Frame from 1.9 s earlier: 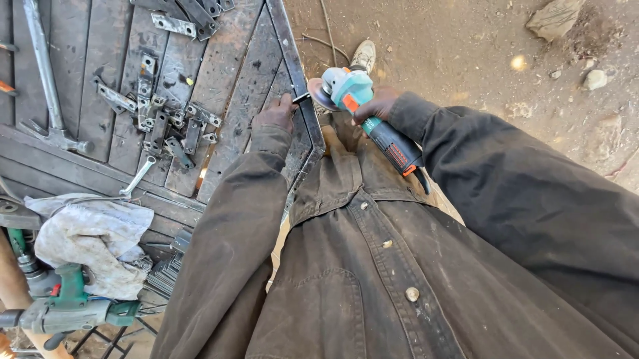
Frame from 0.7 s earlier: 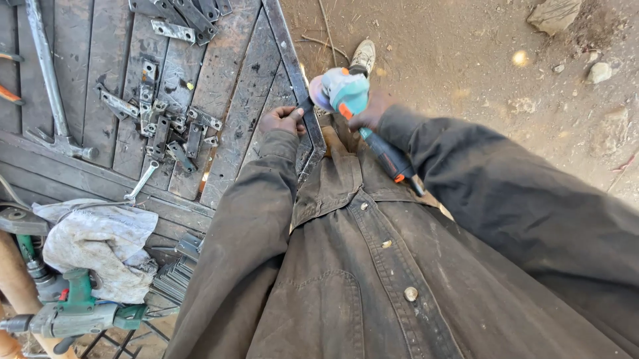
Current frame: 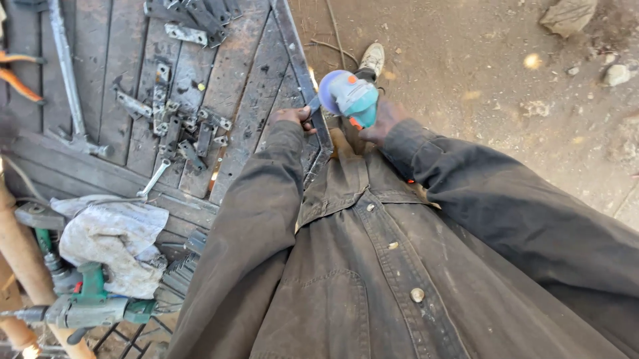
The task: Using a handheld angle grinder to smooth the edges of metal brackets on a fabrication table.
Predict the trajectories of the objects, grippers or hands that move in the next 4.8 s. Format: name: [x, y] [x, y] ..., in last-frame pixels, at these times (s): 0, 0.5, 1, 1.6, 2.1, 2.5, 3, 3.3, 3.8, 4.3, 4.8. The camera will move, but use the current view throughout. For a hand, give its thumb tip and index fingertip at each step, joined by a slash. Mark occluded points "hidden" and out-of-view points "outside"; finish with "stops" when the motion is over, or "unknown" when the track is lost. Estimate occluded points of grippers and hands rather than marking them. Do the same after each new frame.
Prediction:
teal and orange angle grinder: [363, 118] [371, 112] [377, 121] [378, 117] [382, 121] [376, 114] [381, 119] [383, 119] [406, 140] [398, 134] [401, 118]
small metal bracket: [313, 106] [311, 105] [310, 105] [311, 110] [312, 110] [312, 113] [309, 113] [310, 110] [246, 74] hidden hidden
left hand: [310, 109]/[308, 111] [307, 107]/[304, 111] [310, 111]/[300, 110] [310, 115]/[302, 116] [311, 115]/[303, 117] [300, 115]/[298, 118] [296, 113]/[298, 115] [296, 110]/[300, 115] [255, 86]/[243, 80] [225, 145]/[213, 142] [232, 125]/[220, 126]
right hand: [358, 136]/[371, 109] [363, 124]/[373, 106] [367, 126]/[374, 111] [365, 127]/[370, 116] [371, 128]/[372, 119] [368, 120]/[375, 107] [370, 129]/[372, 125] [373, 125]/[376, 123] [394, 139]/[393, 141] [386, 138]/[388, 137] [389, 123]/[389, 121]

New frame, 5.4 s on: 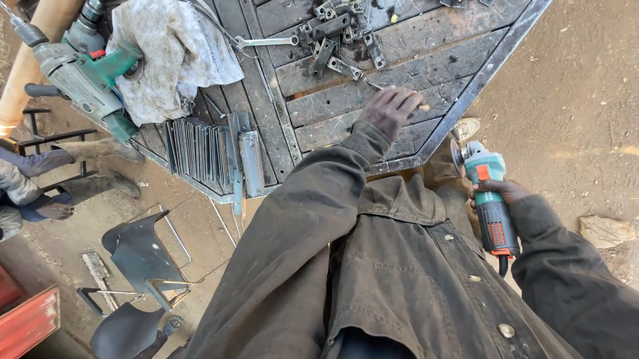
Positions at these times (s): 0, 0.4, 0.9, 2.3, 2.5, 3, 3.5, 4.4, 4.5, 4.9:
small metal bracket: hidden hidden hidden hidden hidden hidden hidden [337, 39] [327, 29] [386, 80]
small metal bracket: [387, 92] [386, 93] [387, 56] [358, 48] [355, 63] [347, 77] [325, 38] [372, 66] stops
left hand: [400, 110]/[420, 92] [425, 99]/[425, 92] [385, 62]/[386, 59] [365, 61]/[370, 64] [365, 95]/[367, 97] [342, 59]/[335, 59] [335, 30]/[334, 32] [345, 36]/[335, 37] [336, 23]/[311, 25] [398, 90]/[395, 79]
right hand: [476, 186]/[474, 184] [480, 189]/[480, 188] [482, 189]/[481, 191] [477, 190]/[476, 194] [474, 191]/[473, 193] [473, 196]/[474, 197] [477, 193]/[475, 199] [478, 198]/[479, 201] [480, 201]/[480, 205] [477, 200]/[479, 197]

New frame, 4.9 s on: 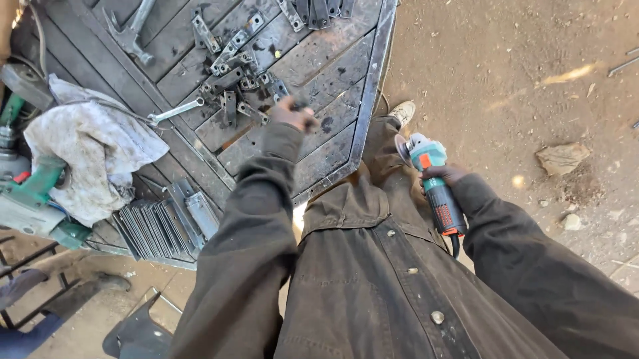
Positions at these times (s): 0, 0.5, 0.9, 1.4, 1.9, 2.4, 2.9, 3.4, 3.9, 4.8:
teal and orange angle grinder: [432, 181] [417, 159] [409, 171] [412, 164] [409, 163] [407, 158] [419, 156] [413, 158] [418, 156] [421, 163]
small metal bracket: [298, 106] [368, 114] [367, 115] [368, 113] [366, 113] [363, 114] [363, 116] [359, 115] [363, 120] [366, 107]
left hand: [312, 111]/[306, 102] [361, 118]/[358, 117] [359, 122]/[357, 120] [362, 119]/[359, 118] [359, 122]/[356, 120] [359, 121]/[354, 116] [355, 124]/[351, 118] [354, 123]/[350, 117] [355, 125]/[352, 118] [354, 101]/[358, 102]
right hand: [421, 180]/[424, 177] [408, 159]/[414, 150] [397, 174]/[410, 161] [398, 162]/[408, 152] [398, 161]/[409, 151] [398, 155]/[408, 146] [409, 156]/[411, 152] [403, 157]/[404, 153] [409, 155]/[413, 150] [408, 162]/[414, 155]

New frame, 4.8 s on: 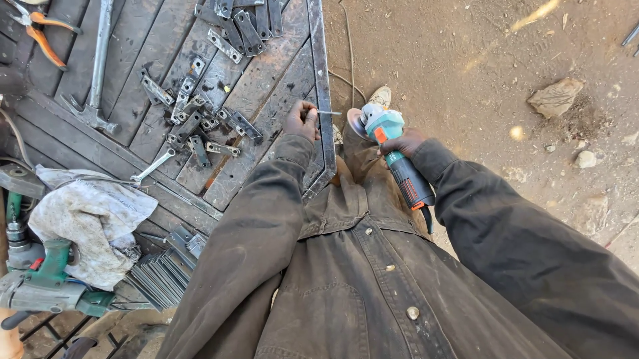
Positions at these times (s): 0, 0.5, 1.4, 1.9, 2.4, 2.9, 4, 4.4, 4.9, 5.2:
teal and orange angle grinder: [391, 153] [378, 146] [386, 154] [387, 153] [390, 151] [387, 153] [398, 155] [398, 153] [386, 147] [378, 155]
small metal bracket: [326, 113] [321, 118] [326, 119] [326, 124] [326, 130] [324, 133] [319, 114] [324, 115] [329, 122] [329, 120]
left hand: [313, 110]/[317, 110] [318, 120]/[314, 118] [323, 124]/[320, 118] [319, 126]/[314, 128] [316, 129]/[313, 137] [310, 134]/[314, 134] [322, 109]/[318, 113] [327, 110]/[320, 110] [329, 125]/[320, 128] [329, 126]/[323, 128]
right hand: [378, 155]/[383, 147] [369, 143]/[375, 134] [375, 152]/[384, 143] [379, 153]/[384, 143] [382, 151]/[387, 141] [377, 154]/[380, 150] [385, 154]/[388, 151] [386, 151]/[390, 146] [376, 142]/[383, 131] [372, 157]/[382, 145]

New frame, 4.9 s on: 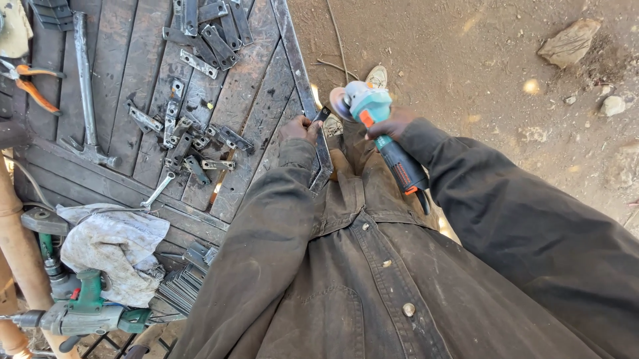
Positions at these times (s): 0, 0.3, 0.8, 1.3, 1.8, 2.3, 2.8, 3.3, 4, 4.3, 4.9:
teal and orange angle grinder: [380, 137] [374, 146] [375, 144] [377, 140] [376, 145] [373, 146] [373, 149] [376, 143] [366, 148] [372, 149] [368, 145]
small metal bracket: [321, 118] [321, 116] [318, 122] [315, 121] [316, 122] [315, 126] [317, 131] [319, 122] [313, 123] [317, 119] [314, 124]
left hand: [321, 122]/[313, 126] [322, 122]/[316, 125] [313, 124]/[305, 120] [310, 131]/[303, 129] [299, 129]/[302, 130] [301, 128]/[302, 133] [303, 131]/[304, 136] [320, 133]/[313, 128] [313, 128]/[309, 128] stops
right hand: [370, 134]/[376, 120] [368, 148]/[377, 134] [364, 146]/[374, 134] [370, 136]/[377, 123] [366, 147]/[376, 131] [365, 146]/[370, 136] [362, 156]/[371, 143] [365, 149]/[373, 133] [361, 154]/[372, 130] [364, 161]/[381, 136] [362, 143]/[370, 129]

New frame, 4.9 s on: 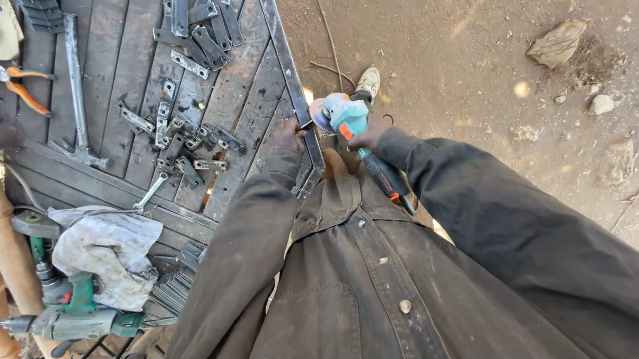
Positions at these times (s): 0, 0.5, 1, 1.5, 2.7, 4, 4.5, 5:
teal and orange angle grinder: [358, 146] [362, 147] [363, 147] [364, 144] [367, 133] [379, 165] [370, 148] [364, 146]
small metal bracket: [306, 127] [306, 131] [307, 131] [307, 126] [308, 132] [191, 65] stops
small metal bracket: [229, 140] [229, 140] [229, 140] [229, 140] [229, 140] [212, 141] [312, 116] [308, 119]
left hand: [306, 131]/[298, 130] [313, 130]/[305, 137] [296, 126]/[293, 132] [306, 137]/[298, 137] [293, 137]/[295, 142] [239, 154]/[229, 156] [305, 124]/[305, 121] [301, 129]/[303, 130]
right hand: [352, 144]/[360, 130] [350, 153]/[355, 144] [350, 151]/[353, 146] [352, 146]/[358, 142] [361, 137]/[368, 121] [367, 173]/[373, 163] [365, 149]/[373, 134] [351, 146]/[360, 132]

